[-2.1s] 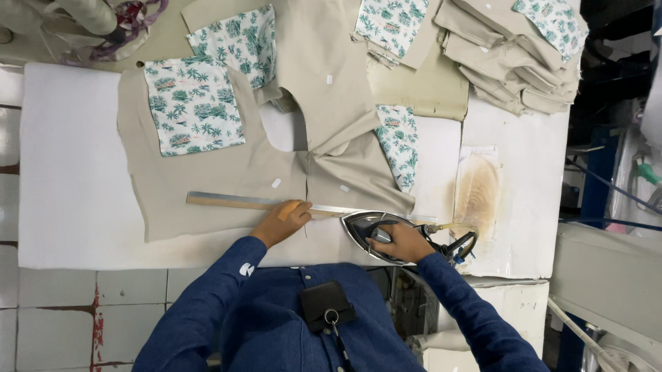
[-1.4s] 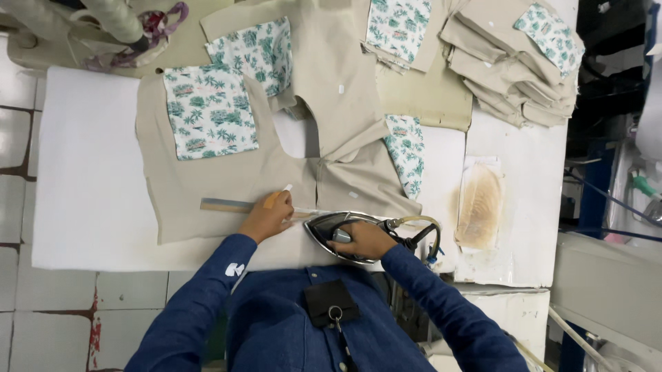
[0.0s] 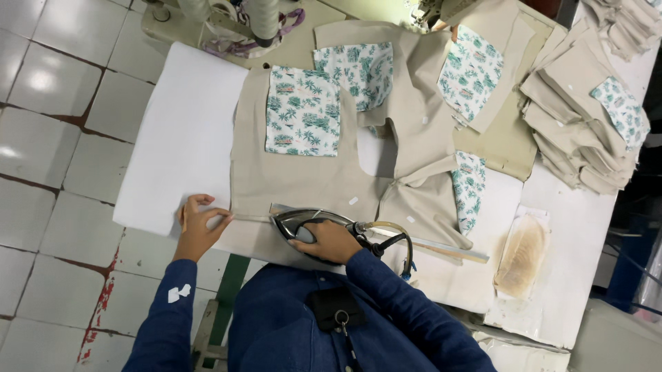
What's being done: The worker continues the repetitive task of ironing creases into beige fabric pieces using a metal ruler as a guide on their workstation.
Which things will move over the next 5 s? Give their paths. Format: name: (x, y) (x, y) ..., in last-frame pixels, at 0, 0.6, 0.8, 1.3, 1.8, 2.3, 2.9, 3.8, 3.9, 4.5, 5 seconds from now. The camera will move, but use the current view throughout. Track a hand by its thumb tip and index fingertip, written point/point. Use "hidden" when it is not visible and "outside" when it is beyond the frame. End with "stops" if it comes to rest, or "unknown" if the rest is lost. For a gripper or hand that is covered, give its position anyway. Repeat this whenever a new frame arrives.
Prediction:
black and steel steam iron: (317, 234) (372, 251) (388, 256) (384, 252) (343, 245) (305, 232) (263, 229) (347, 246) (401, 257) (531, 267) (531, 265)
long metal ruler: (379, 232) (373, 232) (355, 227) (317, 222) (314, 224) (315, 219) (313, 221) (323, 225) (323, 222) (357, 261) (372, 272)
beige shorts piece with leaf-print pockets: (367, 186) (367, 186) (367, 186) (367, 186) (367, 186) (367, 186) (367, 186) (367, 186) (367, 186) (367, 186) (358, 163)
left hand: (234, 224)/(228, 224) (292, 219)/(291, 211) (267, 214)/(262, 213) (249, 232)/(247, 213) (274, 227)/(265, 227) (235, 225)/(228, 226) (224, 214)/(219, 211) (280, 210)/(284, 202) (315, 219)/(316, 215) (359, 274)/(362, 270) (317, 196)/(317, 189)
right hand: (292, 249)/(304, 240) (355, 257)/(365, 249) (374, 259)/(381, 256) (371, 256)/(378, 253) (328, 264)/(340, 258) (284, 253)/(297, 245) (237, 248)/(260, 236) (323, 254)/(338, 242) (385, 254)/(393, 254) (547, 252)/(539, 271) (346, 125)/(361, 105)

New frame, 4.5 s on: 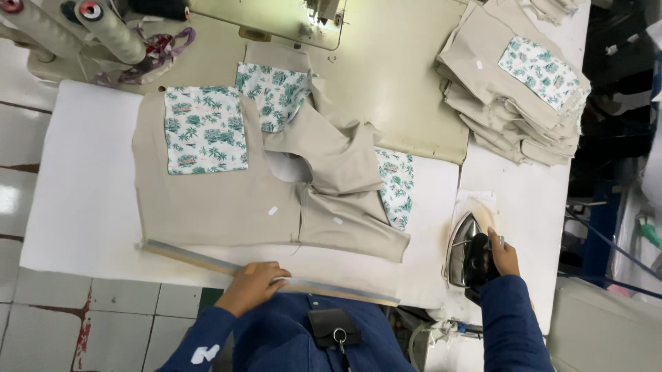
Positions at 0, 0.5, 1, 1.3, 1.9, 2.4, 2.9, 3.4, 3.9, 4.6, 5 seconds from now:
long metal ruler: (269, 275) (280, 284) (280, 284) (280, 284) (280, 284) (280, 284) (280, 284) (280, 284) (280, 284) (263, 249) (291, 246)
beige shorts piece with leaf-print pockets: (290, 194) (279, 172) (265, 186) (273, 178) (308, 208) (303, 225) (282, 174) (288, 163) (284, 202) stops
left hand: (285, 287)/(291, 281) (215, 214)/(218, 206) (131, 194)/(153, 191) (163, 202)/(178, 197) (344, 179)/(351, 155) (175, 215)/(126, 203) (247, 141)/(219, 104) (162, 195)/(155, 201) (153, 234)/(145, 234) (260, 252)/(246, 241) (289, 252)/(282, 245)
right hand: (491, 234)/(489, 256) (243, 138)/(264, 114) (250, 138)/(247, 127) (204, 255)/(218, 258) (321, 307)/(327, 287) (466, 313)/(461, 309) (409, 157)/(424, 128) (395, 212)/(404, 216) (411, 254)/(422, 253) (335, 263)/(334, 259) (391, 276)/(395, 268)

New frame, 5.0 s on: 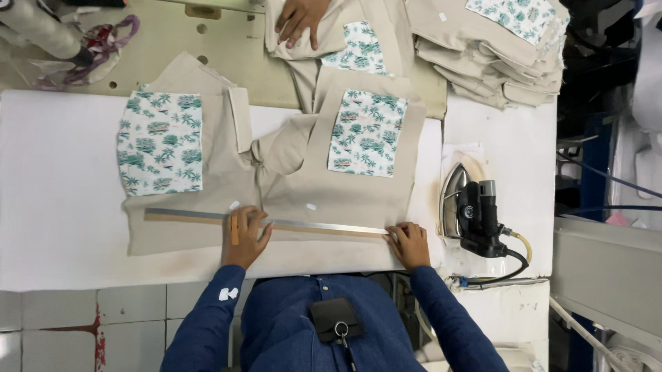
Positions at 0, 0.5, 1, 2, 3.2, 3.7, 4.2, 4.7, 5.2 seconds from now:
black and steel steam iron: (468, 209) (468, 209) (464, 207) (409, 257) (335, 253) (316, 253) (289, 245) (279, 247) (260, 246)
left hand: (276, 232)/(268, 226) (376, 241)/(374, 239) (377, 242)/(378, 242) (354, 242)/(350, 239) (265, 241)/(261, 240) (264, 235)/(261, 235) (236, 248)/(231, 242) (233, 245)/(227, 246) (212, 248)/(206, 246)
right hand: (385, 241)/(388, 233) (384, 247)/(394, 237) (468, 197)/(481, 194) (400, 277)/(409, 271) (316, 266)/(332, 262) (289, 266)/(307, 260) (268, 271)/(289, 260) (258, 274)/(278, 264) (234, 269)/(256, 261)

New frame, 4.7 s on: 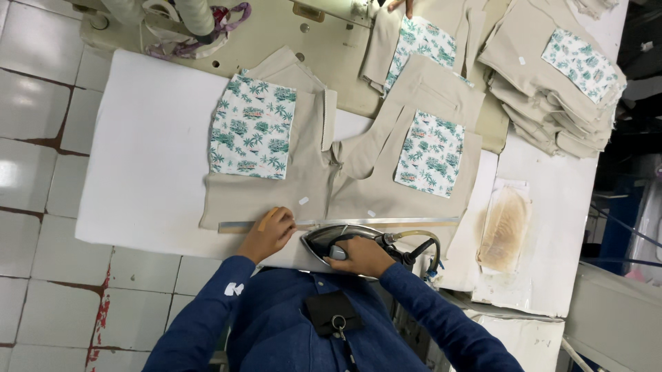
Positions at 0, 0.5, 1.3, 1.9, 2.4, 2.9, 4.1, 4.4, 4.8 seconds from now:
black and steel steam iron: (344, 247) (330, 243) (296, 241) (275, 240) (268, 237) (268, 236) (260, 237) (254, 236) (247, 237)
long metal ruler: (339, 224) (339, 223) (333, 225) (327, 224) (329, 225) (331, 225) (298, 218) stops
left hand: (296, 237)/(289, 236) (277, 236)/(270, 233) (252, 231)/(241, 230) (232, 229)/(223, 230) (216, 225)/(211, 225) (230, 219)/(223, 219) (211, 225)/(204, 228) stops
right hand: (326, 269)/(340, 263) (307, 260)/(323, 256) (274, 261)/(291, 254) (249, 260)/(272, 255) (242, 255)/(266, 253) (241, 255)/(265, 251) (233, 257)/(256, 253) (223, 255)/(250, 251) (216, 258)/(242, 251)

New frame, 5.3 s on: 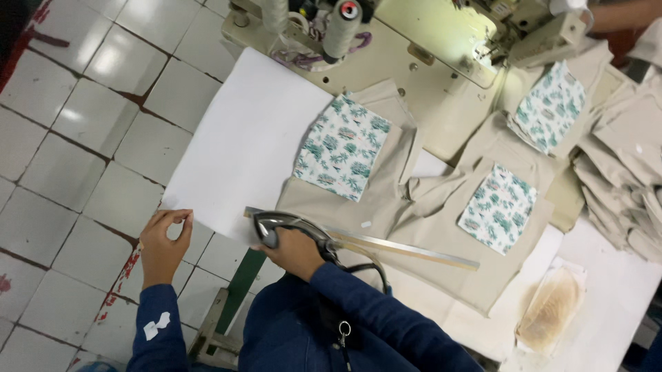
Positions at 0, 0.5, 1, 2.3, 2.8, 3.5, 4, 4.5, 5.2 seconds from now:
black and steel steam iron: (290, 237) (405, 298) (551, 325) (561, 322) (561, 322) (561, 322) (561, 322) (554, 323) (504, 304)
long metal ruler: (362, 241) (363, 247) (390, 301) hidden hidden (381, 290) stops
beige shorts piece with leaf-print pockets: (403, 207) (403, 207) (403, 207) (417, 186) (450, 200) (392, 221) (417, 229) (426, 229) (413, 217)
left hand: (191, 222)/(193, 219) (351, 249)/(353, 242) (399, 305)/(397, 303) (390, 113)/(389, 99) (373, 141)/(367, 130) (372, 274)/(387, 284) (396, 236)/(398, 228) (441, 272)/(448, 268) (470, 260)/(485, 224)
right hand: (255, 252)/(276, 252) (394, 299)/(398, 295) (576, 308)/(566, 327) (516, 170)/(534, 155) (542, 241)/(528, 221) (393, 320)/(401, 309) (484, 292)/(475, 291) (567, 309)/(574, 323) (506, 290)/(503, 298)

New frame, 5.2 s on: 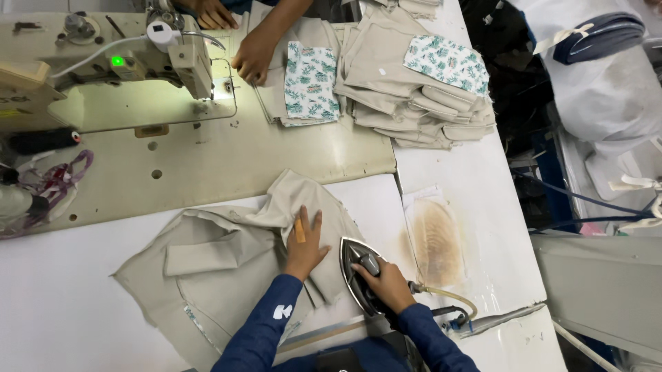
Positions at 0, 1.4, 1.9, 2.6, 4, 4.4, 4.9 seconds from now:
black and steel steam iron: (367, 276) (442, 242) stops
beige shorts piece with leaf-print pockets: (243, 263) (221, 277) outside outside hidden hidden hidden
stack of beige fabric pieces: (416, 81) (416, 81) (416, 81) (416, 81) (419, 92) (444, 91) (443, 91)
left hand: (330, 254)/(318, 216) (188, 358)/(194, 324) (196, 317)/(212, 304) (291, 258)/(299, 251) (306, 226)/(298, 215) (307, 225)/(300, 215) (313, 216)/(309, 202)
right hand: (352, 268)/(368, 269) (281, 319)/(308, 297) outside outside (447, 88)/(443, 104) (470, 107)/(479, 133) (456, 115)/(456, 115)

